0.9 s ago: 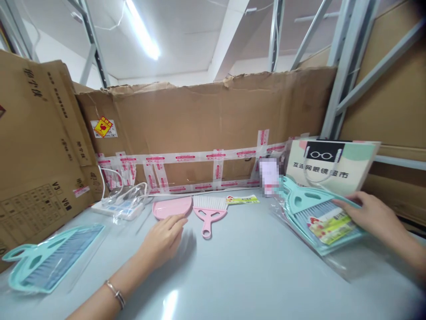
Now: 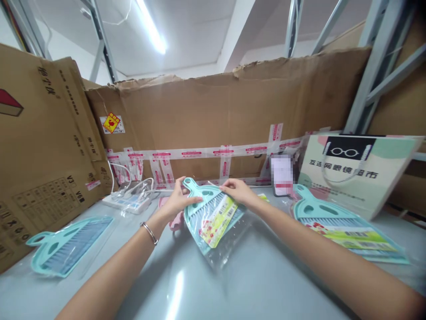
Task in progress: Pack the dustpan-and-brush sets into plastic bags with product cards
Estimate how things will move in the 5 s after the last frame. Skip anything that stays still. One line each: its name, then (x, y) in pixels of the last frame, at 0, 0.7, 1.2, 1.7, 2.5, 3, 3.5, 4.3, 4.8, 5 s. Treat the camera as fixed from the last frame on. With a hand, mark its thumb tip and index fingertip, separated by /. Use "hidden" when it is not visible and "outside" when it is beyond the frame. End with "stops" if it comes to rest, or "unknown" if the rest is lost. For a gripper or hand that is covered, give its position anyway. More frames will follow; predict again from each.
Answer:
teal dustpan: (212, 216) (205, 203) (215, 202) (228, 193) (159, 192) (176, 202) (181, 203) (167, 205) stops
teal brush with blue bristles: (208, 210) (203, 200) (215, 196) (228, 189) (224, 171) (211, 204) (217, 203) stops
green product card: (219, 221) (259, 283) (259, 283) (259, 283) (259, 283) (259, 283) (294, 287) (237, 214) stops
clear plastic bag: (220, 232) (208, 209) (202, 200) (129, 195) (123, 196) stops
teal dustpan: (339, 228) (339, 228) (339, 228) (339, 228) (339, 228) (339, 228) (339, 228) (337, 234) (277, 211) (221, 224)
teal brush with blue bristles: (331, 220) (331, 220) (331, 220) (331, 220) (331, 220) (331, 220) (331, 220) (329, 226) (270, 201) (216, 215)
green product card: (351, 238) (351, 238) (351, 238) (351, 238) (351, 238) (351, 238) (351, 238) (352, 243) (290, 223) (235, 235)
clear plastic bag: (349, 233) (349, 233) (349, 233) (349, 233) (349, 233) (349, 233) (349, 233) (348, 248) (288, 232) (232, 242)
left hand: (204, 198)/(186, 178) (187, 190)/(172, 186) (186, 188)/(184, 178) (119, 185)/(99, 177) (177, 189)/(171, 181) (167, 211)/(175, 212) (168, 209)/(179, 205) (170, 205)/(177, 201) (195, 190)/(194, 178) (206, 200)/(190, 178)
right hand: (218, 187)/(223, 191) (227, 202)/(230, 203) (230, 200)/(225, 199) (240, 196)/(238, 194) (223, 180)/(215, 177) (222, 214)/(211, 205) (288, 284)/(267, 265) (315, 203)/(323, 208) (244, 183)/(248, 185) (212, 187)/(215, 189)

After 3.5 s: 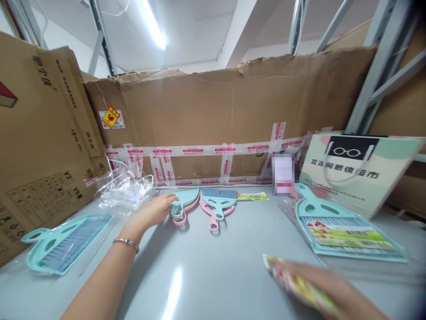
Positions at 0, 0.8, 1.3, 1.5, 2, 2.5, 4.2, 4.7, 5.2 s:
teal dustpan: (185, 199) (171, 201) stops
green product card: (298, 284) (241, 211) stops
teal dustpan: (336, 228) (339, 232) (282, 209) (225, 221) (199, 197) (197, 193) (169, 191) (181, 197) (178, 198)
teal brush with blue bristles: (329, 220) (330, 224) (275, 198) (220, 212) (196, 193) (195, 189) (216, 175) (217, 196) (217, 196)
green product card: (347, 236) (355, 241) (300, 221) (240, 233) (211, 198) (241, 212) stops
clear plastic bag: (345, 233) (350, 246) (298, 230) (240, 239) (203, 203) (204, 198) (107, 216) stops
pink dustpan: hidden hidden hidden (325, 220) (325, 220) (325, 220) (325, 220) (325, 220) (275, 211)
pink brush with white bristles: hidden hidden hidden hidden (319, 215) (319, 215) (319, 215) (319, 215) (273, 207)
green product card: hidden hidden hidden hidden (331, 223) (331, 223) (331, 223) (331, 223) (271, 207)
clear plastic bag: hidden hidden hidden (337, 227) (337, 227) (337, 227) (337, 227) (337, 227) (273, 218)
left hand: (169, 206)/(180, 202) (170, 202)/(178, 198) (198, 186)/(197, 174) (210, 197)/(192, 174) (186, 187)/(178, 182) unknown
right hand: (291, 281)/(270, 262) (316, 201)/(325, 206) (248, 180)/(251, 182) (215, 184)/(217, 186) (219, 193)/(225, 189) (226, 189)/(228, 189) (223, 181)/(217, 181) (265, 199)/(254, 195) unknown

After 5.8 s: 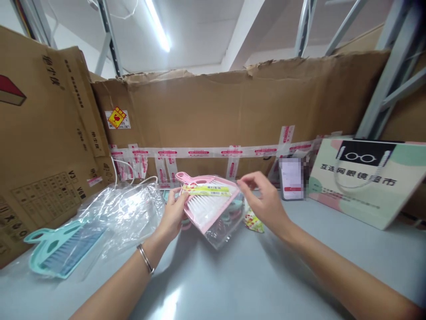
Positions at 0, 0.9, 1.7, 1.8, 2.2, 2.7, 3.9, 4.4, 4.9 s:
pink dustpan: (208, 201) (238, 205) (266, 176) (250, 187) hidden (196, 213) (229, 237) (220, 240) (235, 250)
pink brush with white bristles: (205, 196) (234, 201) (261, 171) (245, 183) hidden hidden (288, 204) (266, 231) (229, 238)
green product card: (208, 190) (228, 194) (264, 212) stops
clear plastic bag: (216, 214) (177, 176) (145, 200) stops
left hand: (189, 191)/(186, 191) (153, 175)/(150, 184) (183, 184)/(183, 174) (198, 192)/(198, 176) (209, 207)/(208, 191) (170, 180)/(176, 174) (203, 201)/(207, 199) (210, 205)/(211, 199) (214, 209)/(217, 204)
right hand: (235, 185)/(235, 185) (247, 198)/(246, 194) (283, 180)/(284, 176) (267, 186)/(265, 181) (223, 206)/(220, 193) unknown

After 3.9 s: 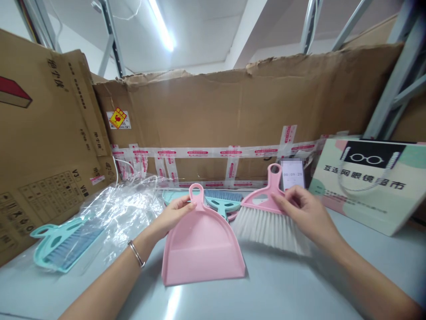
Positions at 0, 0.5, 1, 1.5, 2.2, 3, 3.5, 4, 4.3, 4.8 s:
pink dustpan: (202, 244) (197, 249) (219, 263) (222, 263) (224, 268) (227, 258) (217, 233) (218, 233) (219, 230) (217, 213)
pink brush with white bristles: (271, 212) (242, 245) (214, 248) (218, 246) (222, 249) (226, 243) (217, 224) (217, 224) (219, 219) (216, 205)
green product card: (257, 216) (257, 216) (257, 216) (257, 216) (257, 216) (257, 216) (257, 216) (259, 215) (274, 187) (224, 214)
left hand: (198, 202)/(203, 200) (206, 207)/(208, 201) (209, 210)/(214, 205) (216, 216)/(216, 207) (214, 220)/(211, 238) (220, 231)/(222, 229) (209, 217)/(211, 208) (211, 218)/(212, 210) (210, 220)/(212, 213) (206, 206)/(212, 204)
right hand: (276, 194)/(293, 201) (244, 214)/(245, 221) (216, 217)/(217, 221) (219, 215)/(227, 220) (220, 217)/(217, 223) (222, 212)/(219, 216) (281, 235)/(268, 211) (274, 225)/(259, 220) (283, 184)/(285, 182) (231, 216)/(237, 214)

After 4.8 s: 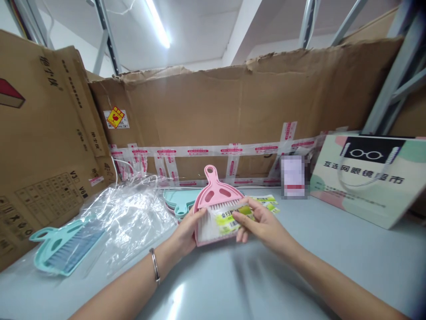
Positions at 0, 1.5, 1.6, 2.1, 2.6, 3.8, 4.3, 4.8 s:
pink dustpan: (220, 212) (229, 208) (226, 211) (215, 229) (216, 231) (221, 221) (231, 200) (227, 205)
pink brush with white bristles: (218, 204) (223, 199) (220, 202) (207, 218) (210, 217) (218, 207) (225, 192) (223, 194)
green product card: (236, 216) (232, 218) (229, 220) (223, 233) (221, 230) (225, 230) (238, 210) (230, 210)
clear plastic bag: (141, 199) (145, 200) (146, 200) (171, 181) (203, 180) (211, 197) (220, 186) (220, 188)
left hand: (208, 205)/(214, 203) (158, 195)/(151, 193) (153, 197)/(150, 198) (171, 187)/(171, 190) (200, 204)/(203, 207) (217, 220)/(219, 223) (212, 205)/(201, 194) (215, 212)/(211, 202)
right hand: (235, 214)/(240, 212) (234, 211)/(236, 202) (233, 213)/(234, 205) (227, 223)/(225, 217) (225, 222)/(223, 217) (226, 224)/(224, 211) (237, 211)/(238, 200) unknown

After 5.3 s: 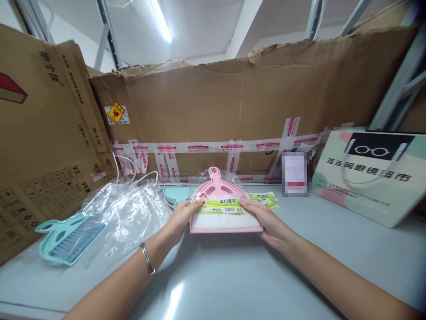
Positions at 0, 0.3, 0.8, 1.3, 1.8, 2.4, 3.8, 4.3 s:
pink dustpan: (223, 204) (225, 198) (222, 185) (223, 182) (218, 182) (220, 183) hidden hidden
pink brush with white bristles: (220, 195) (223, 190) (220, 180) (219, 175) (216, 175) (219, 178) hidden hidden
green product card: (222, 206) (225, 203) (223, 190) (225, 189) (218, 200) (221, 203) hidden hidden
left hand: (207, 201)/(209, 205) (208, 215)/(214, 197) (202, 198)/(202, 205) (208, 212)/(205, 188) (201, 197)/(193, 202) (199, 197)/(187, 184) (211, 208)/(215, 203) (186, 208)/(185, 211)
right hand: (237, 202)/(233, 200) (241, 199)/(236, 196) (240, 202)/(240, 197) (244, 197)/(244, 198) (241, 199)/(249, 176) (241, 197)/(240, 195) unknown

